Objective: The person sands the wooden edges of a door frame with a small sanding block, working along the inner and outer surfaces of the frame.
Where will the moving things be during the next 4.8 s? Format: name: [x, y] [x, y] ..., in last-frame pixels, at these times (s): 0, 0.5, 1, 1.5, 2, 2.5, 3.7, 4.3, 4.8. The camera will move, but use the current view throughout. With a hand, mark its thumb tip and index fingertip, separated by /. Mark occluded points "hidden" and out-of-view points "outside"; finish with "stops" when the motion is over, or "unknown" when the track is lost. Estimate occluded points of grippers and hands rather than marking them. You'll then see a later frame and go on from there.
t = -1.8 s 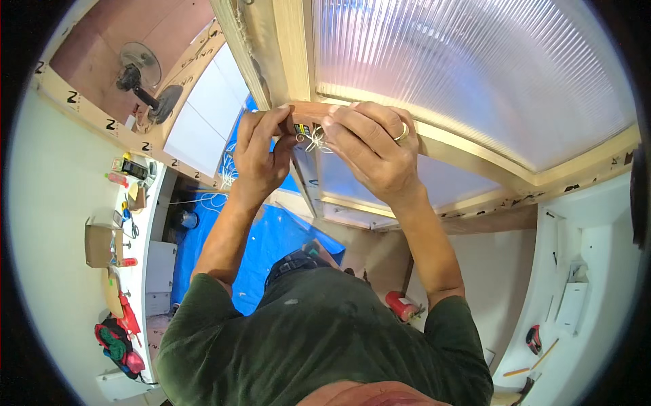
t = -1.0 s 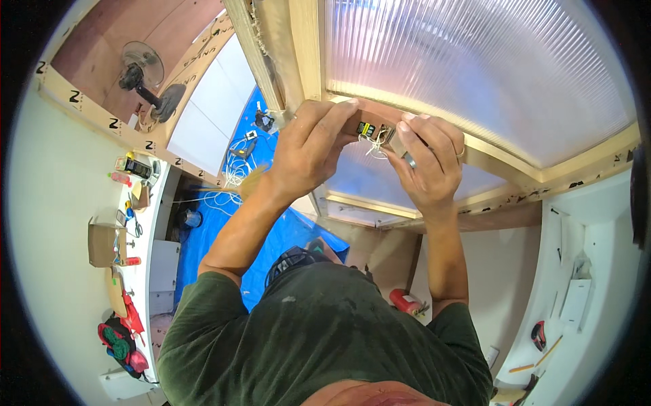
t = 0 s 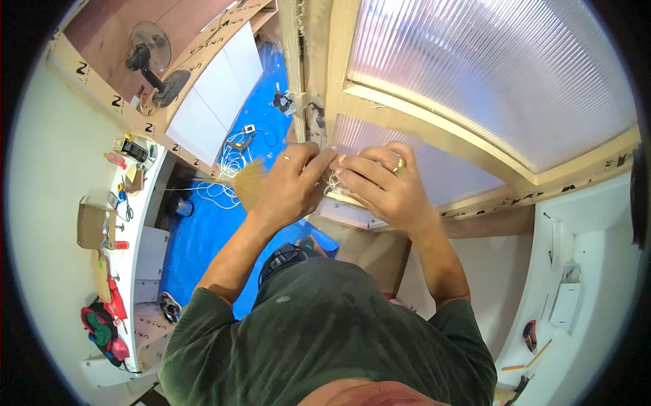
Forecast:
small wooden hand plane: [334, 168] [324, 183] [325, 192] [311, 190] [318, 200] [329, 200] [315, 201] [318, 196] [318, 201]
left hand: [323, 181]/[331, 150] [331, 208]/[319, 186] [329, 215]/[315, 199] [320, 214]/[314, 195] [329, 224]/[318, 208] [339, 227]/[330, 204] [333, 225]/[316, 195] [333, 223]/[312, 192] [337, 226]/[316, 208]
right hand: [350, 189]/[344, 173] [381, 112]/[388, 88] [373, 131]/[372, 129] [391, 120]/[392, 116] [373, 98]/[377, 95] [348, 88]/[369, 95] [347, 101]/[338, 80] [326, 87]/[344, 45] [332, 44]/[346, 44]

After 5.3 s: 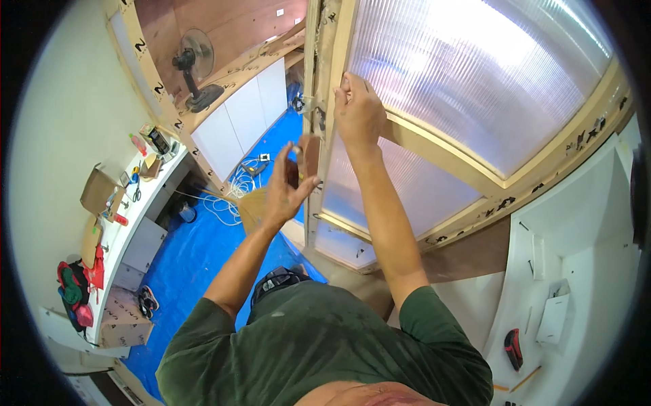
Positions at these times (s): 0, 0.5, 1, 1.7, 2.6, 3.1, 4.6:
small wooden hand plane: [308, 158] [345, 31] [340, 50] [331, 93] [314, 222] [318, 187] [375, 123]
left hand: [318, 181]/[295, 149] [363, 53]/[326, 19] [359, 66]/[322, 34] [350, 115]/[318, 85] [318, 234]/[312, 219] [321, 207]/[313, 180] [357, 133]/[357, 105]
right hand: [340, 87]/[345, 79] [364, 88]/[361, 77] [367, 86]/[364, 75] [371, 87]/[372, 73] [349, 104]/[353, 103] [346, 105]/[352, 77] [392, 146]/[394, 116]

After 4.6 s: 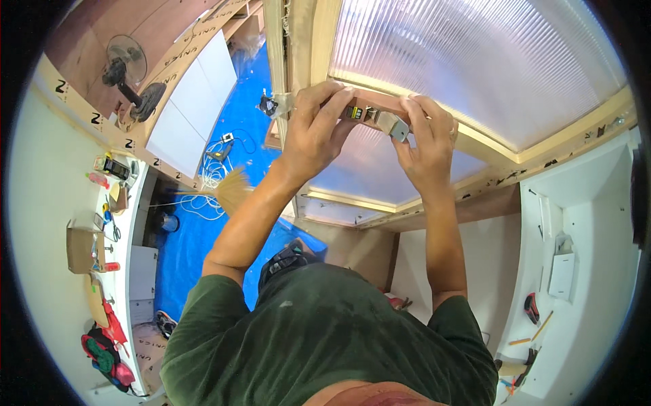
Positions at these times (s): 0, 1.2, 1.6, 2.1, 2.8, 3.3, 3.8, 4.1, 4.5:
small wooden hand plane: [374, 109] [294, 189] [312, 202] [312, 198] [323, 203] [335, 205] [337, 210] [380, 228] [436, 227]
left hand: [351, 121]/[351, 92] [292, 210]/[280, 189] [306, 221]/[300, 198] [304, 215]/[302, 193] [311, 214]/[314, 185] [318, 215]/[326, 188] [323, 217]/[333, 195] [363, 222]/[387, 219] [415, 229]/[438, 201]
right hand: [396, 131]/[401, 100] [348, 118]/[358, 101] [338, 97]/[346, 94] [453, 128]/[460, 126] [493, 152]/[502, 149] [413, 145]/[455, 132] [461, 163]/[492, 159] [400, 214]/[390, 195] [453, 239]/[443, 215]

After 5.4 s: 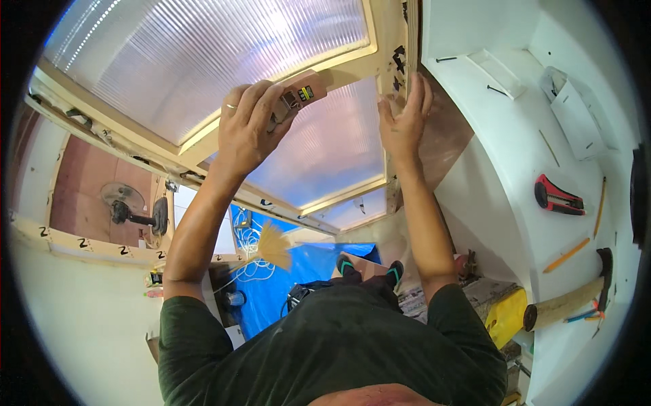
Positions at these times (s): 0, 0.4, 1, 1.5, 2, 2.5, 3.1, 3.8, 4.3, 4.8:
small wooden hand plane: [290, 99] [311, 83] [352, 67] outside hidden hidden hidden outside outside hidden
left hand: [288, 111]/[283, 83] [306, 96]/[304, 69] [345, 81]/[349, 58] outside unknown
right hand: [384, 98]/[416, 72] [379, 92]/[418, 67] [377, 93]/[416, 67] [381, 89]/[418, 68] [373, 93]/[409, 70] [373, 96]/[411, 72] [377, 94]/[413, 69] [373, 92]/[410, 70] stops

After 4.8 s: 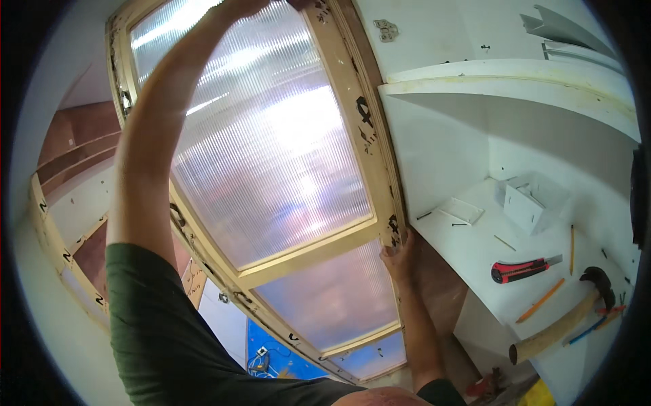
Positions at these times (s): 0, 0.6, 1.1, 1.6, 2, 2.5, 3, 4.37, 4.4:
small wooden hand plane: [299, 3] hidden hidden [346, 147] [368, 194] [352, 123] hidden [321, 77] [324, 81]
left hand: outside outside [292, 41]/[321, 36] [333, 141]/[349, 142] [371, 205]/[374, 193] [335, 123]/[360, 119] outside [296, 62]/[325, 59] [298, 65]/[328, 62]

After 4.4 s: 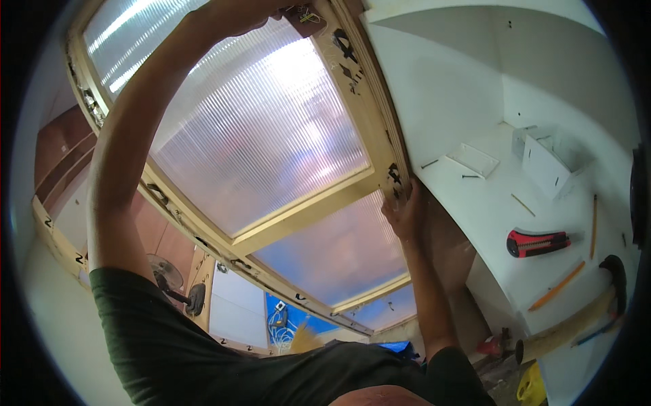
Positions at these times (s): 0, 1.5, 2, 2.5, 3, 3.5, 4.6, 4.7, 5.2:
small wooden hand plane: [303, 17] [375, 154] [386, 188] [331, 133] [266, 64] [216, 16] hidden hidden hidden
left hand: [269, 6]/outside [362, 148]/[380, 138] [372, 189]/[387, 186] [310, 129]/[337, 121] [204, 12]/outside [201, 24]/outside outside outside outside
right hand: [385, 203]/[411, 178] [382, 198]/[411, 173] [386, 200]/[409, 172] [379, 178]/[387, 161] [353, 120]/[363, 97] [324, 73]/[327, 42] outside outside outside

